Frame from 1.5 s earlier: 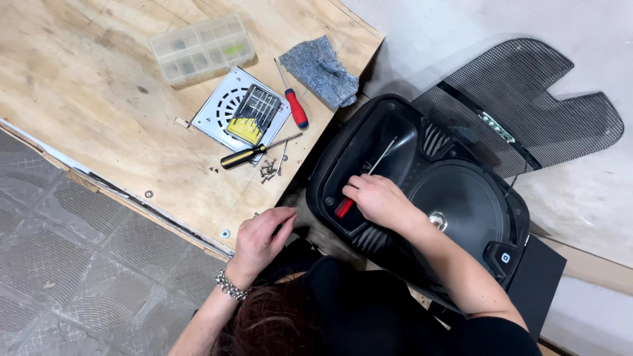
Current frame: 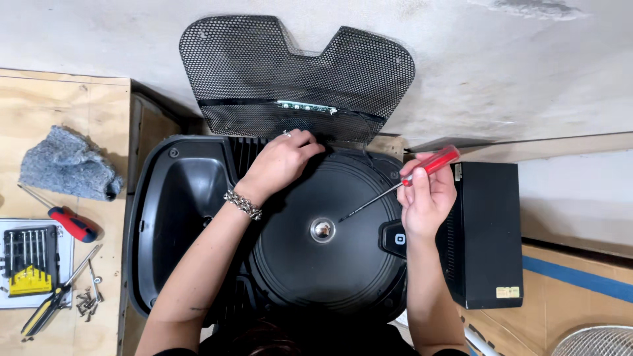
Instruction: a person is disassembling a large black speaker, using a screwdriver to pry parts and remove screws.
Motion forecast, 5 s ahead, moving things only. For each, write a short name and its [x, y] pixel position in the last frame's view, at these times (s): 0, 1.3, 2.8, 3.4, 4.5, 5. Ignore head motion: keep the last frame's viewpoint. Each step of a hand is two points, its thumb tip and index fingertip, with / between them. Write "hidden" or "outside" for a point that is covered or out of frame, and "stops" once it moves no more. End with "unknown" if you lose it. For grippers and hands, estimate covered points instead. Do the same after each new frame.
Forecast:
long screwdriver with translucent red handle: [404, 183] [382, 218] [223, 231] [236, 204] [240, 193] [246, 187]
left hand: [309, 149]/[316, 153] [225, 233]/[251, 217] [261, 206]/[256, 200] [268, 185]/[267, 179] [277, 178]/[272, 174] [283, 174]/[279, 169]
right hand: [418, 168]/[418, 155] [406, 192]/[413, 185] [380, 204]/[383, 191] [386, 191]/[388, 189] [394, 202]/[392, 203] [398, 208]/[397, 209]

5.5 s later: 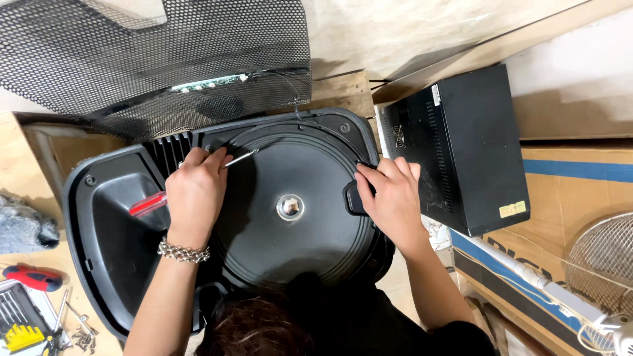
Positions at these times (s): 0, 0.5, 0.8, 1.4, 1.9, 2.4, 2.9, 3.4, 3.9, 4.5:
long screwdriver with translucent red handle: [190, 183] [180, 221] [184, 218] [188, 214] [187, 208] stops
left hand: [228, 160]/[222, 154] [213, 193]/[205, 184] [211, 189]/[207, 187] [211, 187]/[210, 184] [213, 184]/[210, 182] [210, 182]/[205, 181] [208, 185]/[203, 184] [210, 184]/[203, 185] stops
right hand: [357, 173]/[359, 170] [320, 147]/[314, 138] [310, 140]/[303, 133] [309, 142]/[306, 135] [314, 143]/[309, 135] [311, 132]/[306, 133] [310, 132]/[305, 134] [312, 130]/[315, 132] stops

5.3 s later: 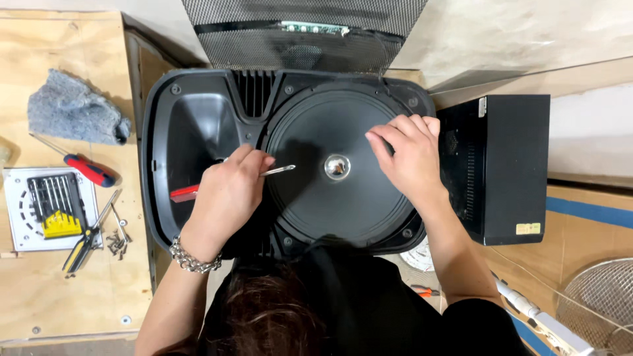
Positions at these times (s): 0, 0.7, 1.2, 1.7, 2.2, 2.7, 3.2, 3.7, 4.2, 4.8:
long screwdriver with translucent red handle: [229, 183] [246, 238] [242, 245] stops
left hand: [269, 163]/[265, 168] [281, 234]/[286, 233] [280, 239]/[285, 241] [285, 239]/[290, 240] [281, 238]/[290, 235] stops
right hand: [368, 132]/[374, 135] [334, 241]/[336, 239] [321, 252]/[322, 248] [323, 249]/[325, 247] stops

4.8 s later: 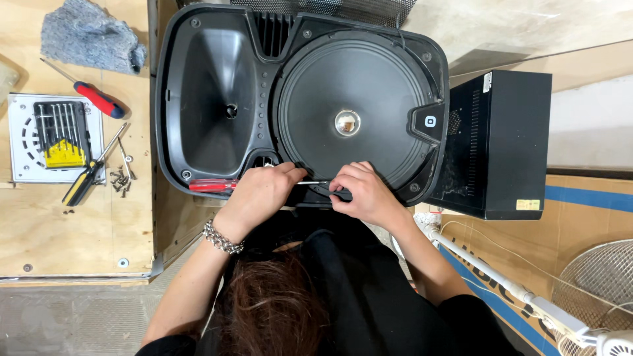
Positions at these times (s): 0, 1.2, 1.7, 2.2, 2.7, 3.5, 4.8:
long screwdriver with translucent red handle: [253, 184] [263, 179] [335, 176] [375, 110] [429, 155] [401, 202] [375, 196]
left hand: [294, 179]/[301, 178] [296, 178]/[307, 173] [383, 187]/[394, 180] [399, 207]/[412, 205] [304, 174]/[315, 163] [323, 189]/[323, 191] [315, 192]/[321, 180]
right hand: [332, 195]/[334, 192] [327, 193]/[327, 184] [324, 157]/[312, 132] [392, 84]/[376, 87] [481, 145]/[476, 128] [434, 202]/[439, 184] [400, 188]/[401, 173]

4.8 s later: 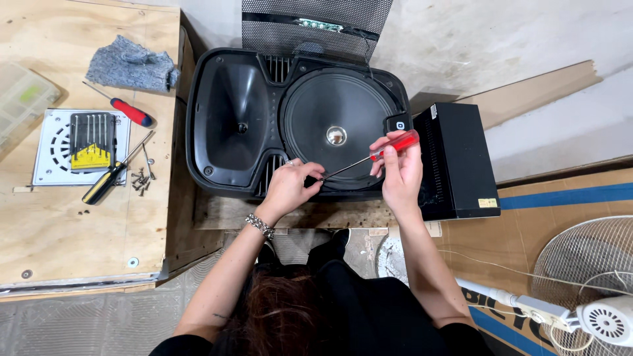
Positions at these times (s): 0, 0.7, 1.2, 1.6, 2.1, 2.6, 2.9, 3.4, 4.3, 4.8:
right hand: [392, 146]/[391, 137] [392, 146]/[390, 135] [390, 145]/[389, 131] [386, 147]/[388, 130] [393, 150]/[394, 134] [397, 152]/[400, 134] [393, 152]/[395, 134] [400, 151]/[402, 136] [388, 150]/[389, 136] [372, 152]/[379, 143]

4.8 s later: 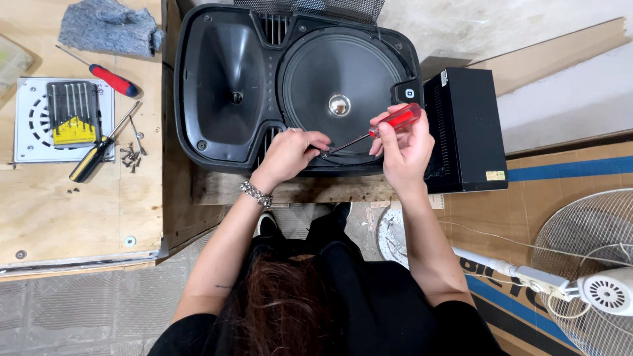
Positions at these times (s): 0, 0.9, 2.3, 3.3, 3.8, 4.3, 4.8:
long screwdriver with translucent red handle: [375, 133] [366, 126] [363, 129] [356, 125] [358, 127] [352, 124] [348, 132]
left hand: [317, 154]/[327, 148] [327, 153]/[330, 152] [325, 145]/[333, 141] [315, 139]/[329, 134] stops
right hand: [383, 122]/[390, 112] [359, 119]/[369, 101] [358, 117]/[374, 106] [354, 120]/[352, 95] [342, 118]/[348, 93] [344, 121]/[355, 105] [346, 138]/[342, 116]

